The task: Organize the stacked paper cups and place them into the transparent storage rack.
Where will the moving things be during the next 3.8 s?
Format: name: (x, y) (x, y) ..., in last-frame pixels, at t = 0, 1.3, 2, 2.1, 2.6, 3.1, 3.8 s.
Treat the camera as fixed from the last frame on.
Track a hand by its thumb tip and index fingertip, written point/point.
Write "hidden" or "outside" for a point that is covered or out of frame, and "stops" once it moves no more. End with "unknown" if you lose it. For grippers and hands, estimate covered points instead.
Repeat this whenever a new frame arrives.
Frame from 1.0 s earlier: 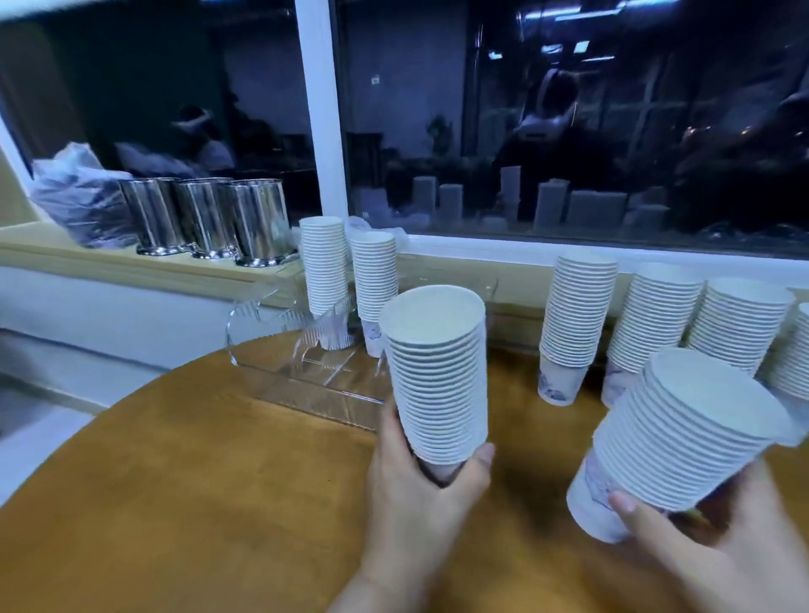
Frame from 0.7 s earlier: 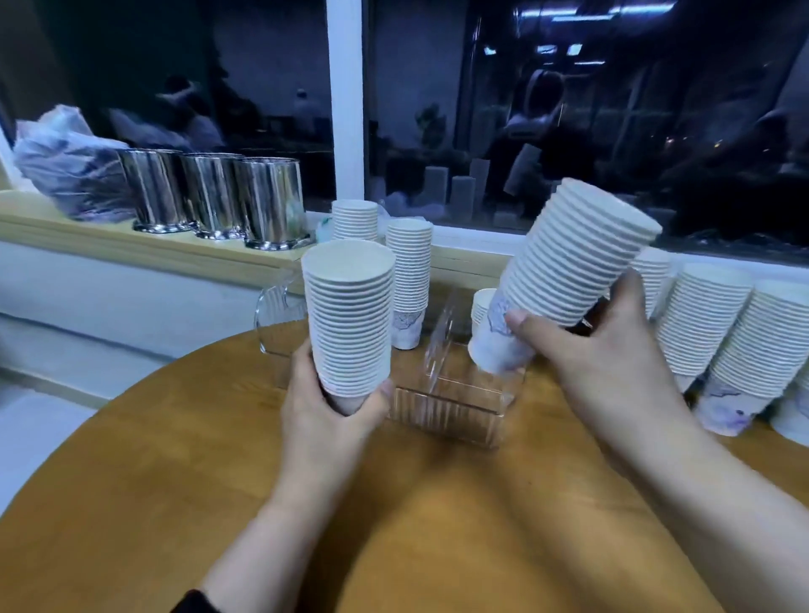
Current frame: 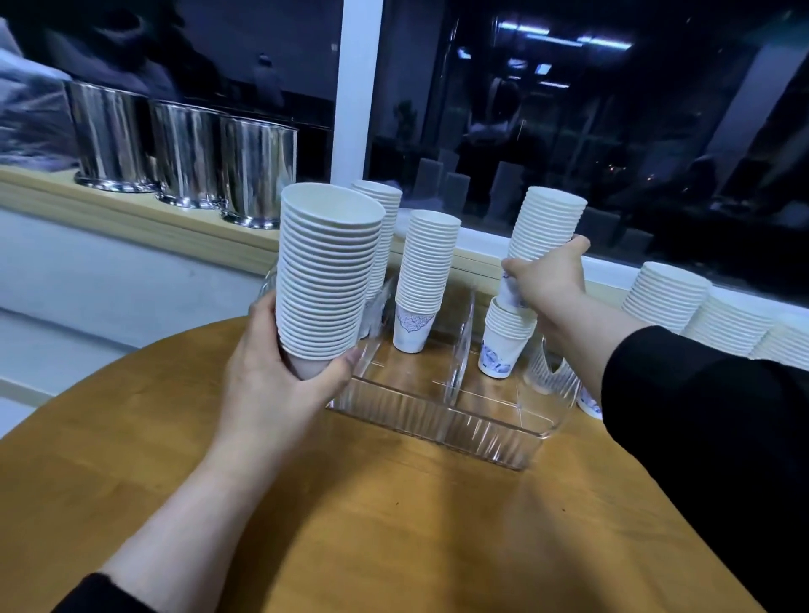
stack of white paper cups: (324, 281) (342, 228) (335, 274) (337, 274) (323, 280) (338, 278) (338, 278)
stack of white paper cups: (540, 246) (524, 290) stops
left hand: (359, 356)/(296, 290) (317, 320)/(257, 260) (285, 349)/(259, 286) (286, 348)/(261, 284) (296, 353)/(286, 288) (675, 512)/(659, 462) outside/(747, 398)
right hand: (516, 257)/(553, 253) (292, 252)/(351, 223) (300, 282)/(357, 270) (303, 282)/(356, 273) (322, 272)/(342, 260) outside outside

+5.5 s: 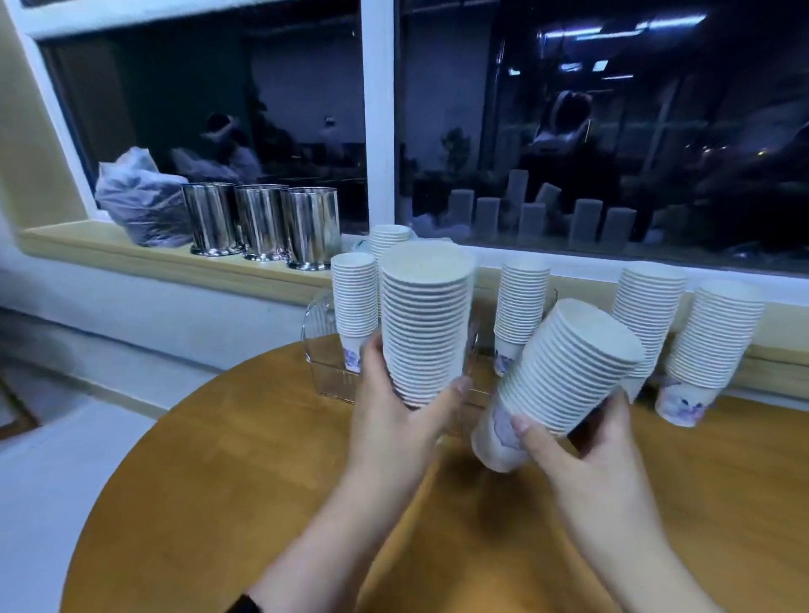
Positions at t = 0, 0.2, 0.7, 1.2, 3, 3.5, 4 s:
stack of white paper cups: (642, 326) (642, 326) (642, 326) (642, 326) (642, 328) (651, 369) (437, 303)
stack of white paper cups: (708, 351) (708, 351) (708, 351) (708, 351) (707, 346) (670, 342) (611, 335)
stack of white paper cups: (426, 329) (395, 278) (428, 298) (439, 309) (443, 318) (443, 318) hidden
stack of white paper cups: (556, 384) (521, 298) (509, 301) (507, 330) (503, 336) stops
left hand: (471, 396)/(412, 339) (428, 311)/(383, 273) (455, 315)/(415, 293) (458, 333)/(424, 302) (667, 370)/(607, 331) (686, 420)/(620, 368) (487, 362)/(430, 313)
right hand: (501, 421)/(561, 366) (474, 325)/(533, 294) (476, 321)/(533, 290) (483, 351)/(525, 329) (669, 375)/(712, 344) unknown

